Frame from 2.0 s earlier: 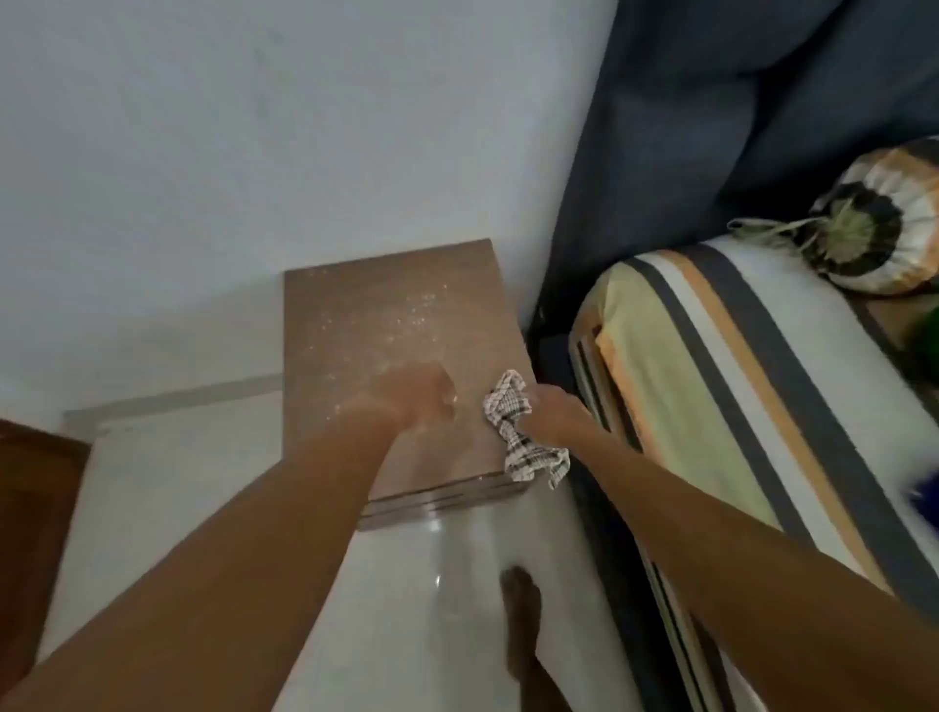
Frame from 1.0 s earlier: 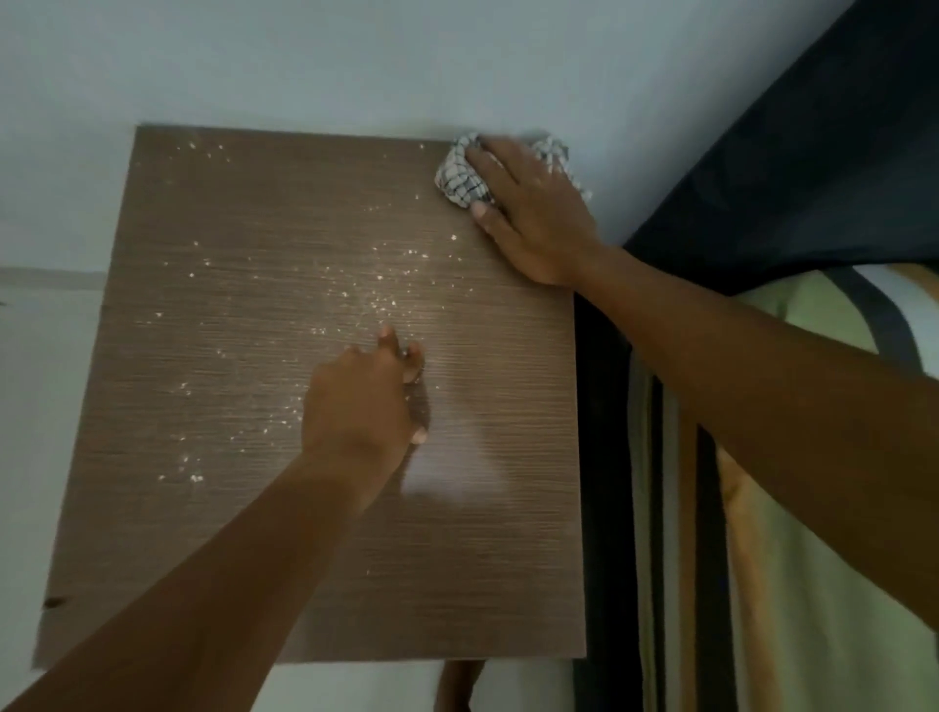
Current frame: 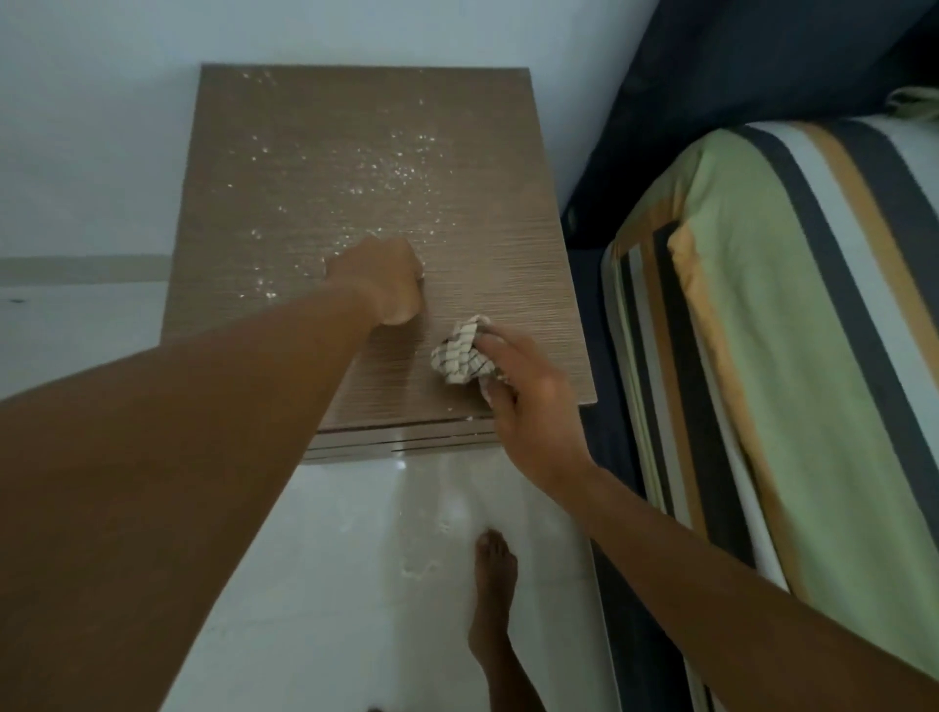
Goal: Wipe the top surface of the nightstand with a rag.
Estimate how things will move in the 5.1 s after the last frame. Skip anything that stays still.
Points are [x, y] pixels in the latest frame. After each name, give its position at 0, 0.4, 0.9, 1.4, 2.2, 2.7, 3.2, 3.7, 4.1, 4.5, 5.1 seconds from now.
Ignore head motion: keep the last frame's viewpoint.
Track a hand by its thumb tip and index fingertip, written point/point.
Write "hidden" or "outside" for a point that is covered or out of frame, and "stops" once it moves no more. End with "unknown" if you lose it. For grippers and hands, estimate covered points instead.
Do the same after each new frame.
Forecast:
checkered rag: [467, 354] [497, 120] [401, 68] [413, 167] [393, 407] [421, 125] [346, 74] [342, 246] [327, 408] [397, 296] [504, 82]
left hand: [409, 294]/[415, 283] [383, 211]/[377, 178] [376, 228]/[369, 186] [378, 223]/[366, 177] [344, 281]/[331, 243] [343, 222]/[320, 194] [345, 216]/[319, 185] [285, 226]/[292, 227] [273, 323]/[287, 324] [320, 313]/[318, 299] [374, 182]/[369, 173]
right hand: [492, 376]/[475, 338] [496, 103]/[485, 96] [393, 77]/[396, 70] [416, 180]/[400, 161] [409, 409]/[384, 390] [407, 87]/[408, 71] [349, 94]/[340, 64] [353, 273]/[329, 246] [361, 428]/[313, 409] [417, 312]/[399, 273] [508, 83]/[521, 61]

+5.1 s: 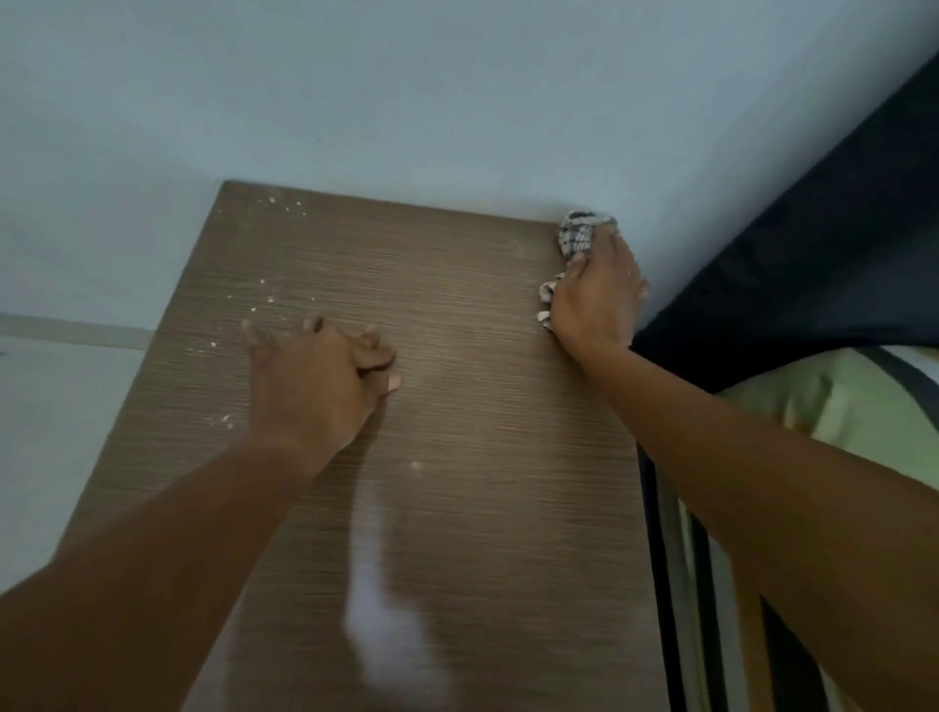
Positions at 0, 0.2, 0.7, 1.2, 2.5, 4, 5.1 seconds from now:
checkered rag: [580, 250] [532, 232] [312, 231] [176, 495] [313, 203] outside outside
left hand: [399, 366]/[396, 344] [401, 355]/[397, 338] [245, 344]/[228, 327] [123, 488]/[117, 464] [155, 403]/[134, 388] outside outside
right hand: [585, 255]/[603, 228] [523, 245]/[551, 220] [316, 254]/[312, 217] [207, 534]/[183, 477] [313, 193]/[317, 159] outside outside/[621, 710]

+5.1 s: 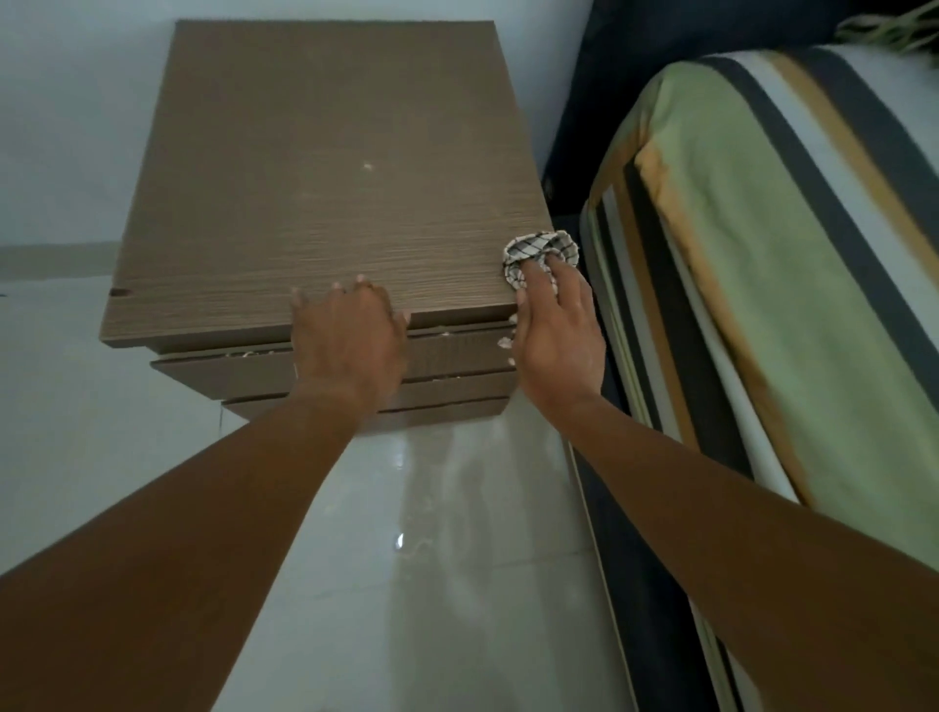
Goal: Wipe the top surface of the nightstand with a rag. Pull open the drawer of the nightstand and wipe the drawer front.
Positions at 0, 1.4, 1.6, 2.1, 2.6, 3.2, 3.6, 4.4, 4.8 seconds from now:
checkered rag: [537, 263] [556, 306] [541, 312] [316, 322] [218, 345] [407, 343] [545, 387] [390, 415] [292, 409]
wood-grain drawer: [335, 367] [335, 367] [335, 367] [335, 367] [335, 367] [358, 391] [364, 420] [367, 444] [367, 463]
left hand: [401, 308]/[369, 303] [391, 318]/[374, 286] [373, 348]/[362, 300] [216, 362]/[180, 321] [165, 394]/[157, 358] [340, 379]/[341, 364] [363, 392]/[362, 372] [295, 434]/[305, 390] [210, 450]/[239, 427]
right hand: [528, 293]/[531, 265] [563, 312]/[585, 289] [519, 319]/[566, 305] [270, 332]/[275, 297] [211, 384]/[177, 350] [403, 357]/[410, 345] [594, 376]/[572, 369] [379, 442]/[353, 427] [278, 425]/[243, 412]

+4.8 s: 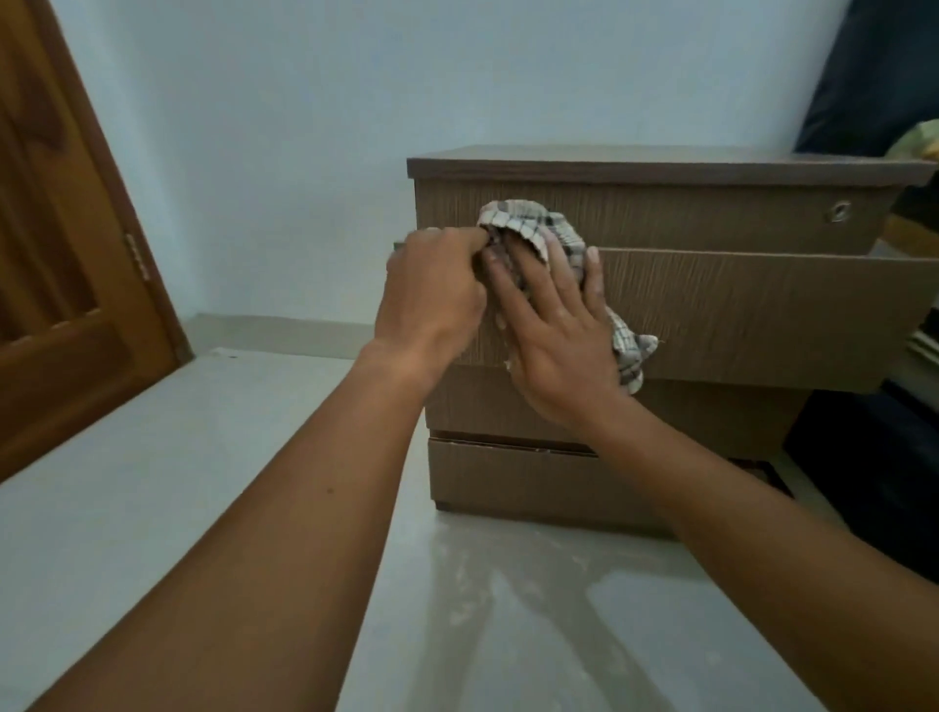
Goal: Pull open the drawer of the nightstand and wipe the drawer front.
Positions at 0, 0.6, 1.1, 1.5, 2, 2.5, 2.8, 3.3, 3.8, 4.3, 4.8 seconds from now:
checkered rag: [550, 264] [511, 355] [657, 324] [851, 321] [729, 378] [790, 431] [849, 395] [807, 449] [580, 425] [471, 405] [434, 401]
wood-grain drawer: [653, 314] [663, 317] [643, 313] [613, 308] [611, 296] stops
wood-grain drawer: [609, 415] [609, 415] [609, 415] [609, 415] [609, 415] [609, 415] [581, 402] [598, 435] [616, 436] stops
left hand: [458, 269]/[493, 261] [429, 267]/[472, 229] [538, 290]/[504, 244] [597, 292]/[585, 228] [597, 345]/[585, 271] [606, 401]/[598, 352] [605, 416]/[587, 352] [578, 409]/[597, 381] [432, 372]/[429, 366] [355, 348]/[419, 372] [350, 344]/[424, 374]
right hand: [513, 309]/[504, 242] [462, 385]/[407, 342] [633, 387]/[620, 330] [830, 315]/[898, 280] [777, 371]/[780, 360] [847, 411]/[839, 390] [883, 396]/[916, 363] [722, 390]/[715, 397] [500, 380]/[494, 379] [424, 420]/[410, 360] [455, 460]/[412, 420]

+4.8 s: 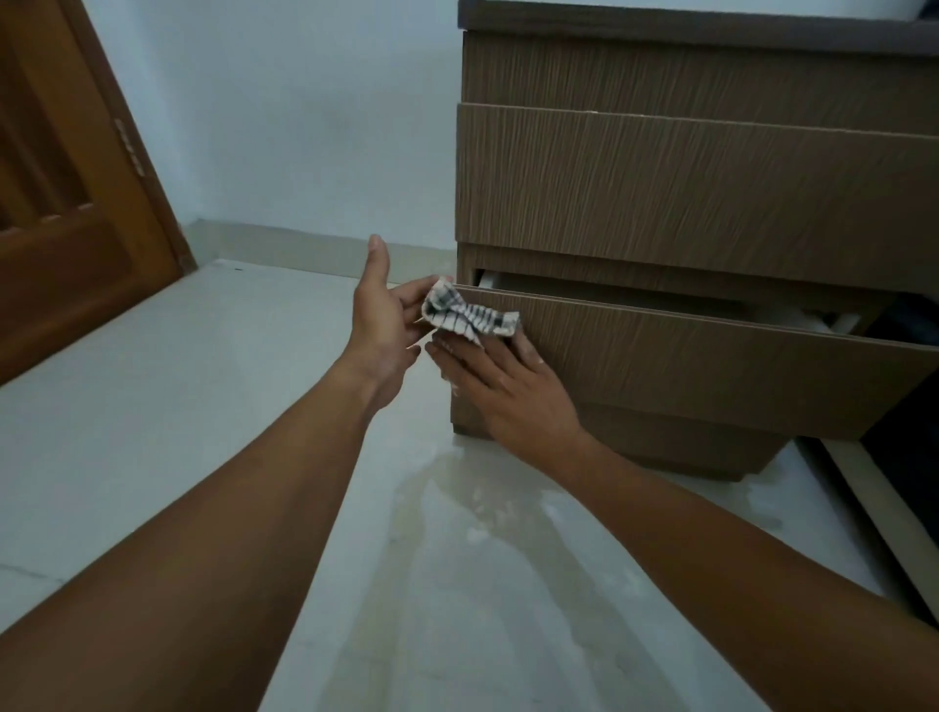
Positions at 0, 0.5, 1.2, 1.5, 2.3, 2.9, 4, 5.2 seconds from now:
checkered rag: [467, 317] [452, 282] [661, 374] [855, 362] [796, 461] [870, 298] [519, 270] [699, 147]
wood-grain drawer: [675, 363] [673, 364] [669, 367] [658, 363] [677, 367] [658, 349] [649, 336] [656, 332]
left hand: [379, 241]/[459, 284] [363, 239]/[451, 281] [588, 320]/[582, 295] [727, 325]/[709, 312] [707, 363]/[707, 302] [643, 370]/[657, 276] [499, 372]/[467, 276] [524, 298]/[517, 191]
right hand: [485, 381]/[442, 336] [454, 334]/[435, 298] [692, 439]/[628, 393] [824, 421]/[820, 354] [833, 456]/[824, 444] [852, 308]/[880, 291] [541, 268]/[536, 256] [676, 175]/[710, 98]

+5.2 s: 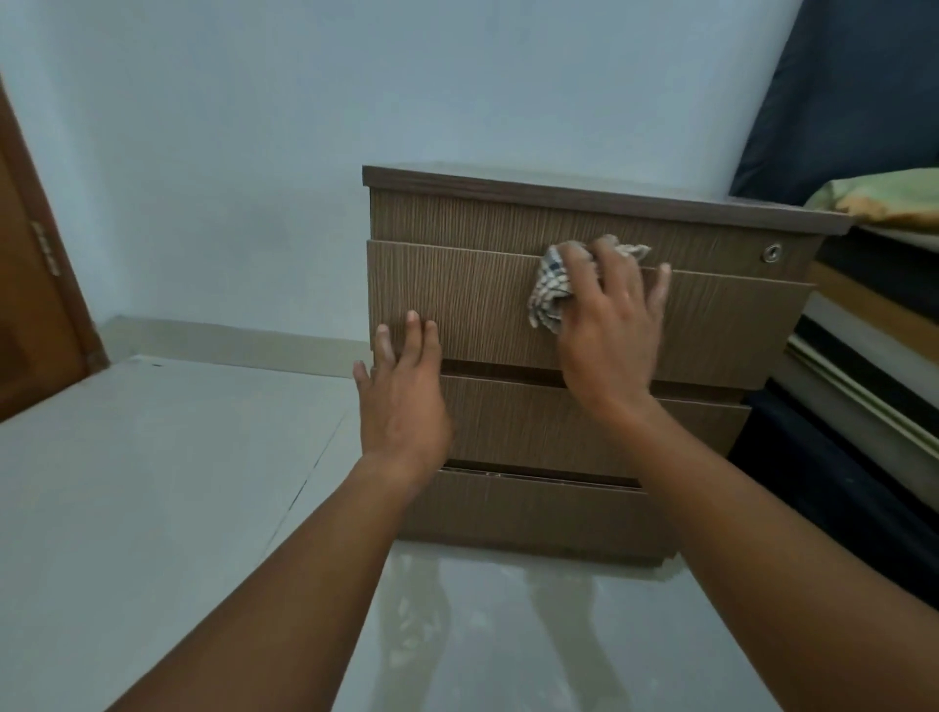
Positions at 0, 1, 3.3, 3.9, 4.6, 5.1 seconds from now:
checkered rag: [569, 279] [669, 503] [512, 573] [557, 509] [374, 504] [427, 540]
wood-grain drawer: [540, 517] [528, 514] [525, 530] stops
left hand: [435, 404]/[423, 311] [503, 541]/[490, 467] [543, 496]/[540, 499] [423, 481]/[410, 474] [359, 477]/[380, 479] [372, 476]/[382, 477]
right hand: [554, 299]/[573, 243] [674, 499]/[684, 479] [512, 565]/[518, 561] [573, 523]/[579, 490] [397, 502]/[380, 465] [470, 582]/[433, 548]

